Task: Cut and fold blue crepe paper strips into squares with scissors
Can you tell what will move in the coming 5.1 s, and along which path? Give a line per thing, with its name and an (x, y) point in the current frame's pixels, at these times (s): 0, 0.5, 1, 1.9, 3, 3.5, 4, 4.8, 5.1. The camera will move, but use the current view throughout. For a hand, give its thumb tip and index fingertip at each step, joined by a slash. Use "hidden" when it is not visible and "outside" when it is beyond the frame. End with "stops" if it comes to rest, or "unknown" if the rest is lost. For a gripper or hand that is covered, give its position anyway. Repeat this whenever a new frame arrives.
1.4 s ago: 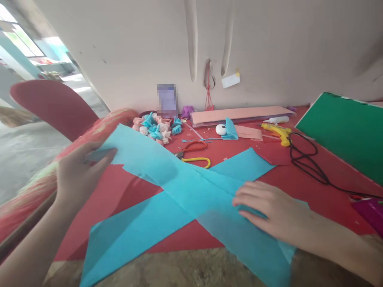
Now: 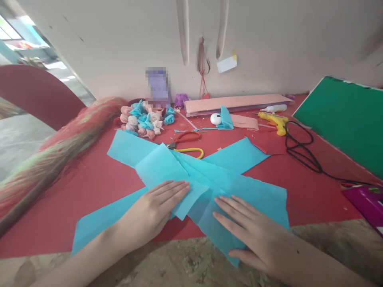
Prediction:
blue crepe paper strip: (177, 182) (178, 185) (185, 184) (187, 186) (187, 188) (205, 211) (199, 219) (195, 209) (194, 195)
left hand: (171, 202)/(195, 188) (179, 211)/(203, 198) (193, 217)/(214, 206) (196, 225)/(222, 214) (211, 242)/(229, 221) (208, 199)/(192, 200) (200, 215)/(192, 225) (200, 208)/(199, 216) (195, 192)/(195, 199)
right hand: (228, 247)/(213, 217) (230, 190)/(224, 196) (229, 199)/(237, 207) (239, 202)/(231, 200) (235, 209)/(238, 208) (253, 195)/(254, 198) (222, 163)/(223, 165) (212, 150)/(211, 154) (216, 164)/(224, 164)

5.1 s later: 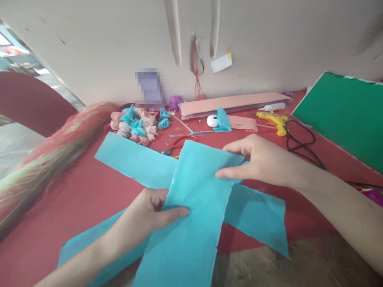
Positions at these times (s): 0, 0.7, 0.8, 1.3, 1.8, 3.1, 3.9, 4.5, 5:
blue crepe paper strip: (190, 217) (191, 214) (190, 214) (191, 238) (187, 231) (211, 147) (211, 147) (216, 149) (260, 225)
left hand: (192, 210)/(192, 219) (191, 210)/(188, 215) (191, 211)/(188, 216) (191, 225)/(180, 242) (189, 224)/(181, 239) (159, 169)/(156, 169) (156, 168)/(148, 152) (161, 169)/(158, 159) (183, 203)/(188, 200)
right hand: (215, 178)/(223, 177) (213, 172)/(217, 176) (213, 172)/(217, 176) (212, 185)/(208, 187) (210, 167)/(209, 173) (251, 110)/(252, 113) (253, 109)/(252, 111) (253, 112)/(253, 115) (223, 149)/(222, 146)

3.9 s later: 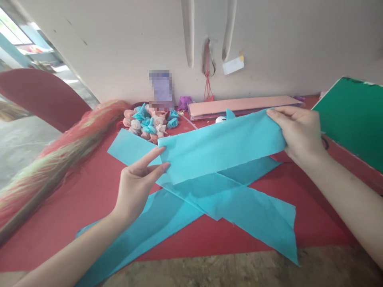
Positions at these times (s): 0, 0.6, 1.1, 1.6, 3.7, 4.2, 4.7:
blue crepe paper strip: (221, 147) (227, 149) (270, 227) (256, 234) (234, 219) (232, 215) (230, 218)
left hand: (168, 164)/(160, 149) (173, 166)/(169, 156) (193, 200)/(197, 198) (194, 199)/(198, 201) (184, 176)/(181, 188) (182, 176)/(180, 188) (180, 175)/(178, 184)
right hand: (266, 112)/(265, 114) (265, 115)/(266, 118) (234, 150)/(232, 148) (192, 181)/(197, 187) unknown

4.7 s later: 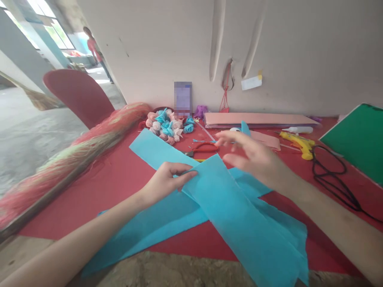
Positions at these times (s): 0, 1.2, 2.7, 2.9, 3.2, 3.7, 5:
blue crepe paper strip: (242, 222) (243, 225) (215, 182) (217, 187) (214, 195) (215, 202) (217, 191)
left hand: (197, 175)/(194, 183) (198, 175)/(201, 178) (214, 194)/(217, 192) (218, 198)/(217, 200) (216, 199)/(215, 201) (217, 204)/(218, 200) (217, 194)/(220, 195)

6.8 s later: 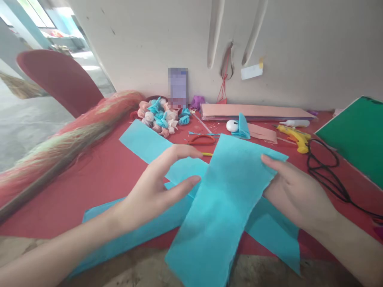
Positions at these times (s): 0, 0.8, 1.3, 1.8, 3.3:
blue crepe paper strip: (224, 203) (212, 188) (224, 211) (206, 216) (213, 178)
left hand: (197, 181)/(205, 163) (212, 196)/(212, 199) (203, 186)/(203, 186) (205, 191)/(208, 184) (206, 181)/(204, 166)
right hand: (257, 153)/(240, 159) (226, 130)/(222, 132) (227, 180)/(220, 149) (218, 181)/(206, 176) (235, 170)/(235, 147)

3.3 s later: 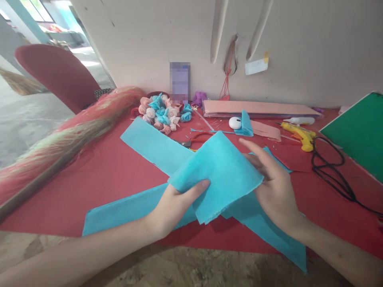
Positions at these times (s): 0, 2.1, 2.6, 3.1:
blue crepe paper strip: (217, 175) (220, 188) (220, 187) (220, 185)
left hand: (210, 178)/(207, 164) (214, 189)/(212, 201) unknown
right hand: (240, 167)/(240, 144) (233, 171)/(229, 154) (232, 171)/(228, 154) (235, 169)/(231, 156)

